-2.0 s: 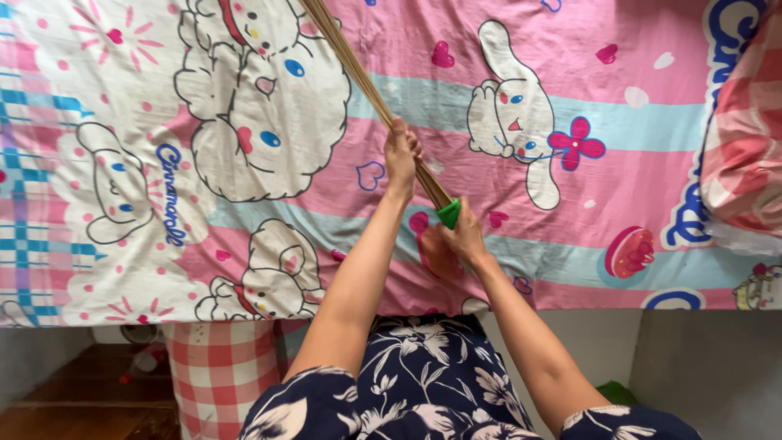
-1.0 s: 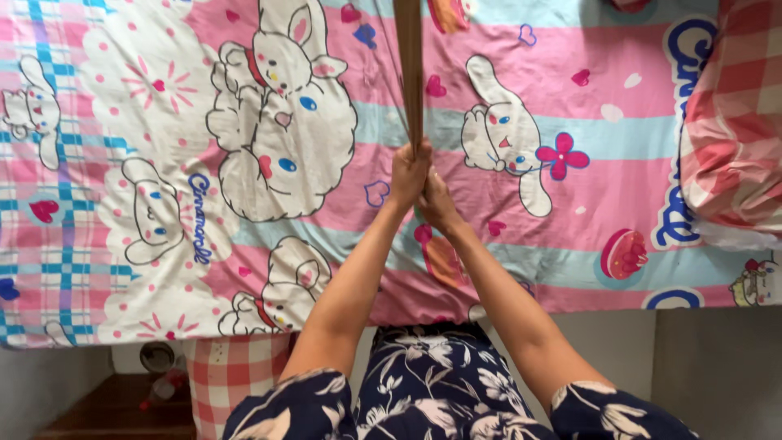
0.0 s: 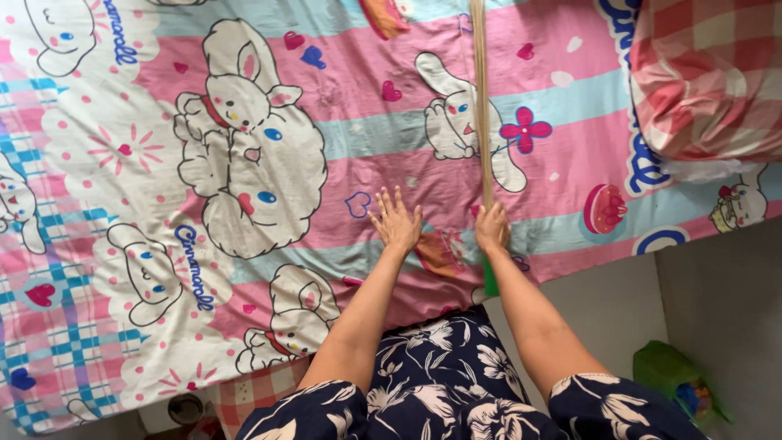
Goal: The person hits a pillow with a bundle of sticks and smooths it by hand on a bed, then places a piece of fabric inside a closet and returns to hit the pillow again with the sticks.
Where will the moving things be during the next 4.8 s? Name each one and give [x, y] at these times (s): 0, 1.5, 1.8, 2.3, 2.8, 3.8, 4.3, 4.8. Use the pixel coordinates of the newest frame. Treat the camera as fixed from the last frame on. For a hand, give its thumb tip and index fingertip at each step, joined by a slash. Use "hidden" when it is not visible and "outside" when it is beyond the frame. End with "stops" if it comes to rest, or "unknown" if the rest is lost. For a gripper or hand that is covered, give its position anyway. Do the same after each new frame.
stick broom with green handle: [484, 128] [658, 107] stops
red and white checkered pillow: [715, 67] [715, 67] [731, 78] [739, 83] [747, 105] [778, 124] [748, 124] outside
left hand: [420, 207]/[396, 188] [668, 150]/[653, 114] [709, 105]/[661, 80] [720, 133]/[715, 139] [698, 202]/[698, 202] [696, 41]/[661, 9] [718, 38]/[685, 2] [747, 86]/[771, 37]
right hand: [480, 202]/[494, 202] [674, 156]/[742, 145] [727, 140]/[770, 148] [768, 169]/[756, 167] outside outside outside outside

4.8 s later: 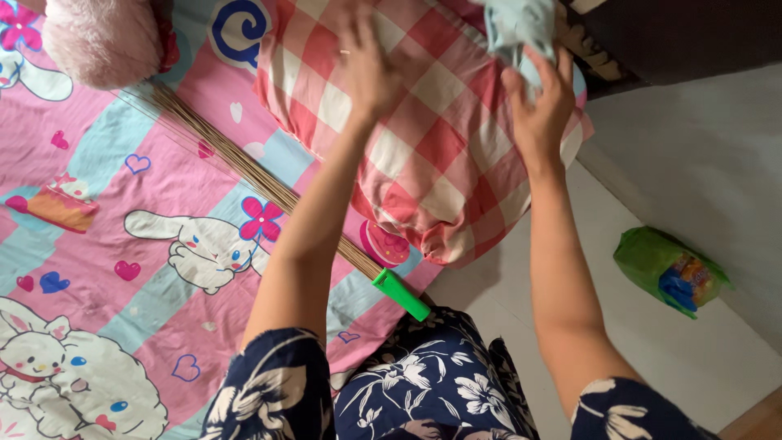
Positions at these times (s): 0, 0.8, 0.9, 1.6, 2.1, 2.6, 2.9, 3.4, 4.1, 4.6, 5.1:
red and white checkered pillow: [415, 112] [415, 112] [407, 112] [393, 131] [237, 323] [167, 433] stops
pale blue-green cloth: [522, 31] [479, 104] [523, 102] [569, 116] [353, 224] [118, 381] outside outside outside outside outside
left hand: [397, 58]/[362, 6] [336, 55]/[317, 47] [316, 39]/[279, 28] [267, 54]/[238, 58] [64, 381]/[90, 359] outside outside outside outside outside outside
right hand: [506, 71]/[524, 48] [478, 148]/[512, 112] [510, 143]/[549, 126] [553, 155]/[588, 140] [378, 257]/[394, 222] [151, 380]/[145, 354] outside outside outside outside outside

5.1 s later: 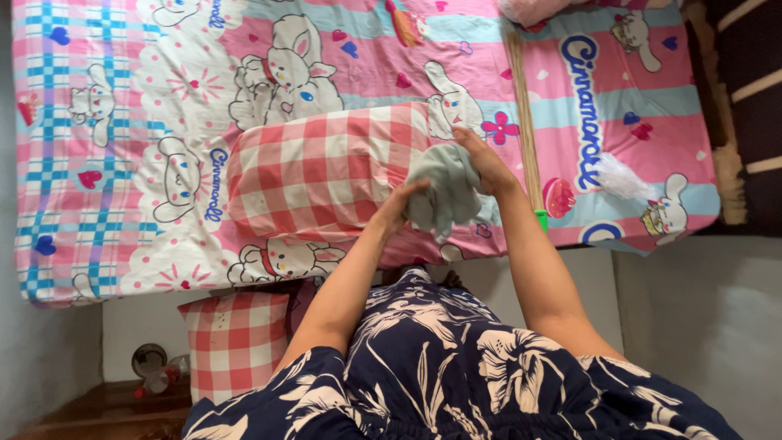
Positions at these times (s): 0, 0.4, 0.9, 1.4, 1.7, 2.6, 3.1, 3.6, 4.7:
pale blue-green cloth: [442, 187] [416, 178] [370, 234] [309, 344] outside outside outside outside outside
left hand: [427, 186]/[434, 189] [393, 171]/[409, 166] [361, 255]/[356, 234] [295, 389]/[276, 408] outside outside outside outside outside
right hand: [454, 143]/[447, 130] [458, 171]/[426, 196] [404, 197]/[394, 201] [300, 280]/[294, 273] [253, 383]/[237, 375] outside outside outside outside

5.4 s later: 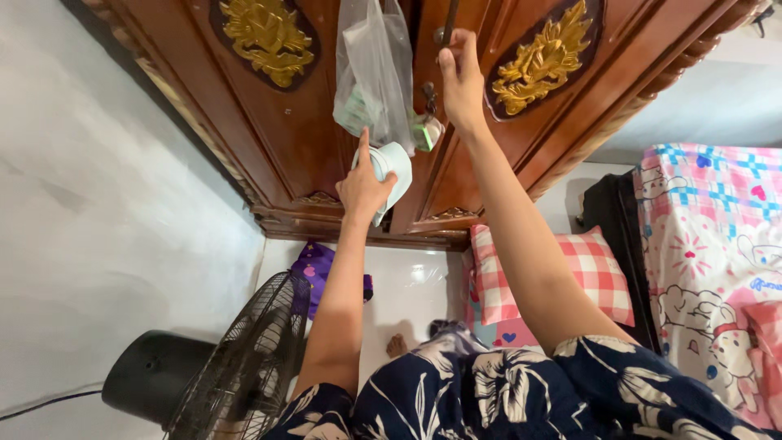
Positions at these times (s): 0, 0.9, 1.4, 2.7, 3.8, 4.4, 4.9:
pale blue-green cloth: [391, 174] [428, 218] [475, 275] [536, 333] [468, 171] [451, 89] [443, 67]
wooden wardrobe door with gold ornament and bar handle: [519, 79] [529, 103] [554, 128] [645, 181] [667, 117] stops
left hand: [392, 178]/[360, 127] [428, 206]/[417, 157] [475, 258]/[468, 209] [551, 323]/[566, 277] [460, 158]/[439, 152] [449, 89]/[440, 99] [437, 70]/[423, 77]
right hand: [443, 51]/[449, 37] [480, 127]/[494, 109] [541, 200]/[565, 178] [576, 284]/[633, 272] [446, 229]/[484, 200] [442, 162]/[466, 142] [431, 93]/[452, 66]

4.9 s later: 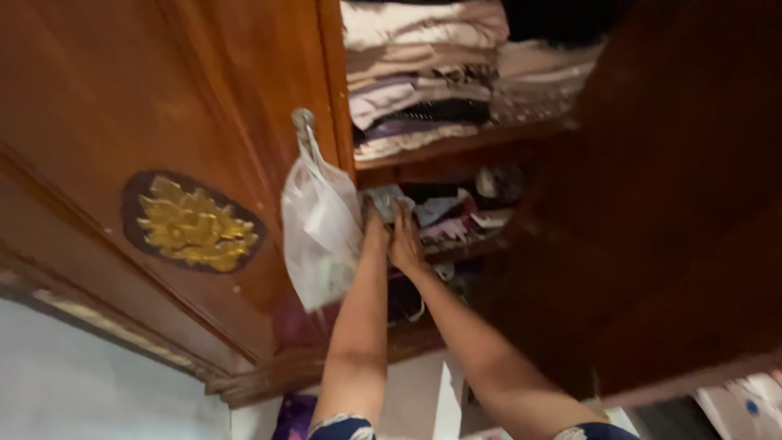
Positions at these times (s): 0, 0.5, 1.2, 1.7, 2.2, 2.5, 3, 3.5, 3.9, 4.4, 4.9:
wooden wardrobe door with gold ornament and bar handle: [648, 208] [648, 208] [648, 208] [648, 208] [648, 208] [648, 208] [603, 250] [510, 229] [472, 206] [454, 187] [455, 185]
left hand: [382, 202]/[368, 207] [391, 210]/[364, 214] [404, 263]/[393, 270] [410, 342]/[375, 342] [494, 404]/[435, 381] [620, 438]/[545, 391] [592, 411]/[533, 360] [475, 335]/[410, 293] [397, 264]/[367, 229] [379, 236]/[325, 205] [340, 248]/[323, 225]
right hand: [385, 229]/[398, 199] [374, 223]/[377, 200] [408, 263]/[425, 240] [430, 354]/[443, 318] outside [652, 429]/[711, 393] [633, 408]/[681, 361] [488, 346]/[526, 300] [416, 286]/[435, 241] [383, 250]/[400, 205] [387, 241]/[402, 200]

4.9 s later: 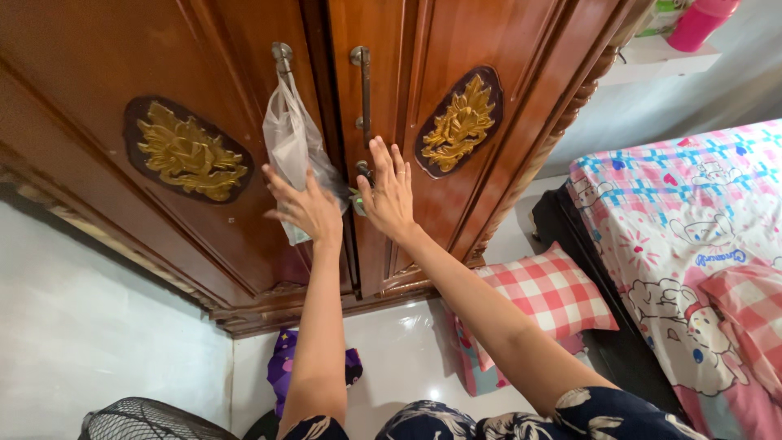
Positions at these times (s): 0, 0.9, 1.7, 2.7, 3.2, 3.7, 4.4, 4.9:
red and white checkered pillow: [750, 320] [750, 320] [750, 320] [750, 320] [750, 320] [750, 320] [765, 369] [756, 370]
wooden wardrobe door with gold ornament and bar handle: [434, 134] [428, 129] [407, 224] [407, 224] [407, 224] hidden hidden hidden
left hand: [324, 188]/[308, 165] [364, 176]/[323, 141] [463, 231]/[439, 201] outside outside outside [772, 377]/[751, 378] [731, 293]/[705, 298]
right hand: [362, 180]/[375, 141] [343, 167]/[362, 125] [479, 238]/[498, 206] outside outside outside outside outside

